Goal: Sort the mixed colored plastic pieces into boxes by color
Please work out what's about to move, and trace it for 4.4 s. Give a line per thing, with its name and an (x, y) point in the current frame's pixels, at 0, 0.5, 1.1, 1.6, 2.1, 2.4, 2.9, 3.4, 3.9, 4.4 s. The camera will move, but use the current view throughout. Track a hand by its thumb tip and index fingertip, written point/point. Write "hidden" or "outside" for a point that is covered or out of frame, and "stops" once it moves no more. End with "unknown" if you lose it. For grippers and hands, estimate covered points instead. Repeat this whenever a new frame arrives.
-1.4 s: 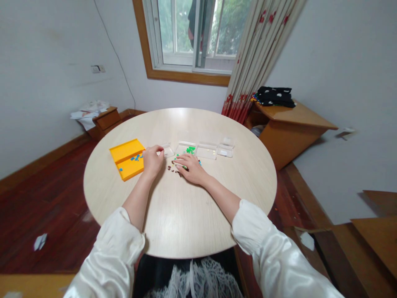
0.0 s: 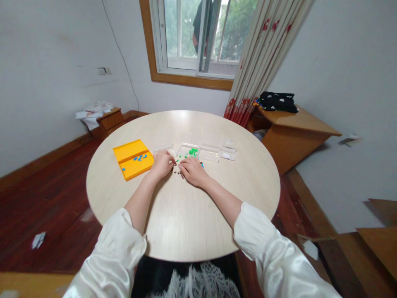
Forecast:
small brown plastic pieces: hidden (175, 164) (176, 163) (175, 163) (175, 163) (176, 164) (174, 165) (172, 156) (161, 152) (163, 157)
left hand: (173, 162)/(176, 164) (176, 164)/(176, 165) (175, 164)/(177, 165) (173, 164)/(177, 164) (176, 165)/(175, 166) (175, 165)/(176, 167) (175, 165)/(175, 167) (174, 156)/(175, 158) (161, 151)/(163, 152) (158, 151)/(162, 148)

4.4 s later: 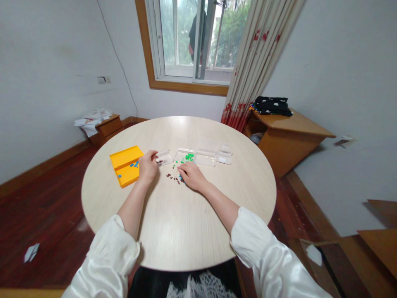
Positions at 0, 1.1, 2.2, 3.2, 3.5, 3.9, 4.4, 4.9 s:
left hand: (155, 157)/(159, 153) (159, 158)/(164, 156) (168, 161)/(172, 161) (173, 170)/(177, 170) stops
right hand: (179, 170)/(177, 172) (170, 190)/(166, 181) (174, 177)/(173, 176) (177, 176)/(171, 175) (178, 175)/(174, 176) (178, 175)/(173, 175) stops

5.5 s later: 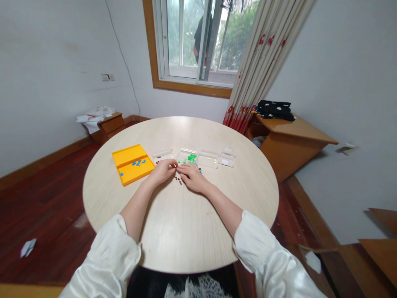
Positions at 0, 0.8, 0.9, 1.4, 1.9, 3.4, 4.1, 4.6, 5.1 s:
small brown plastic pieces: (176, 166) (163, 156) (161, 155) (161, 160) hidden hidden hidden hidden hidden
small brown plastic piece: hidden hidden hidden hidden (177, 176) (179, 174) (181, 167) (162, 154) (161, 157)
left hand: (175, 169)/(179, 168) (162, 158)/(164, 157) (160, 157)/(162, 156) (158, 157)/(159, 156) (160, 156)/(159, 159) (171, 157)/(166, 165) (182, 169)/(182, 173) (162, 155)/(163, 156) (160, 157)/(162, 156)
right hand: (180, 175)/(174, 171) (181, 173)/(175, 167) (181, 173)/(174, 168) (180, 174)/(175, 169) (178, 179)/(175, 177) (178, 176)/(179, 178) (182, 169)/(180, 170) (180, 178)/(182, 177) (181, 178)/(183, 179)

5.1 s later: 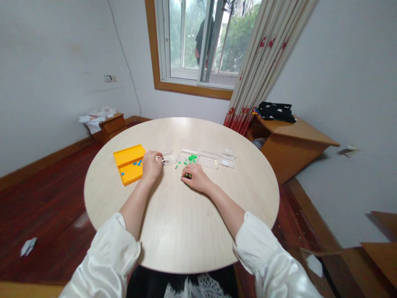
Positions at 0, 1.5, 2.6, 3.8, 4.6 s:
small brown plastic piece: hidden (184, 171) (183, 169) (179, 166) (172, 157)
left hand: (161, 157)/(162, 157) (161, 156)/(161, 157) (184, 170)/(183, 170) (178, 166)/(180, 168) (171, 158)/(172, 159)
right hand: (182, 178)/(183, 180) (184, 172)/(182, 174) (186, 170)/(185, 170) (185, 170)/(184, 171) (183, 177)/(183, 178)

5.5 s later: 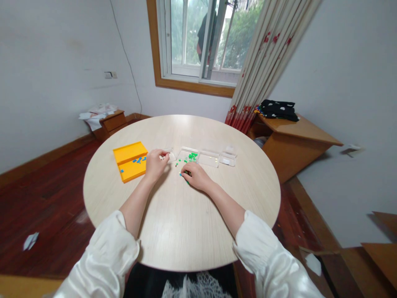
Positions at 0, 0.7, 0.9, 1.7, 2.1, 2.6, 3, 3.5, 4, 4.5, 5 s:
small brown plastic piece: hidden (183, 169) (184, 168) (184, 162) (182, 161) (163, 153) (162, 155) hidden hidden hidden hidden
left hand: (167, 155)/(169, 156) (164, 153)/(163, 158) (171, 155)/(170, 159) (185, 163)/(186, 167) (182, 161)/(182, 163) (162, 153)/(164, 153) (160, 154)/(162, 154) (161, 154)/(163, 155) (166, 155)/(168, 155) (176, 159)/(176, 162) (182, 163)/(179, 169)
right hand: (182, 174)/(181, 176) (185, 169)/(182, 171) (186, 169)/(183, 169) (186, 165)/(183, 163) (188, 166)/(183, 161) (187, 170)/(183, 172) (184, 173)/(184, 174) (184, 174)/(183, 175) (184, 170)/(183, 172) (185, 167)/(184, 169) (185, 167)/(184, 168)

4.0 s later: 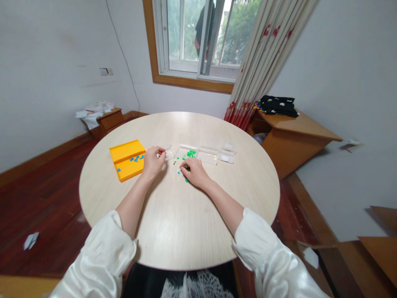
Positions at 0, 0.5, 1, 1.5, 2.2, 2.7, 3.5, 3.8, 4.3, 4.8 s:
small brown plastic piece: (181, 167) (182, 165) (182, 163) (182, 162) (177, 156) (165, 153) stops
left hand: (164, 153)/(166, 153) (174, 157)/(174, 160) (180, 161)/(177, 166) (183, 163)/(183, 167) (178, 157)/(177, 161) (161, 152)/(162, 155) (160, 153)/(161, 155) (160, 152)/(161, 155) (165, 152)/(166, 156) (182, 162)/(180, 169)

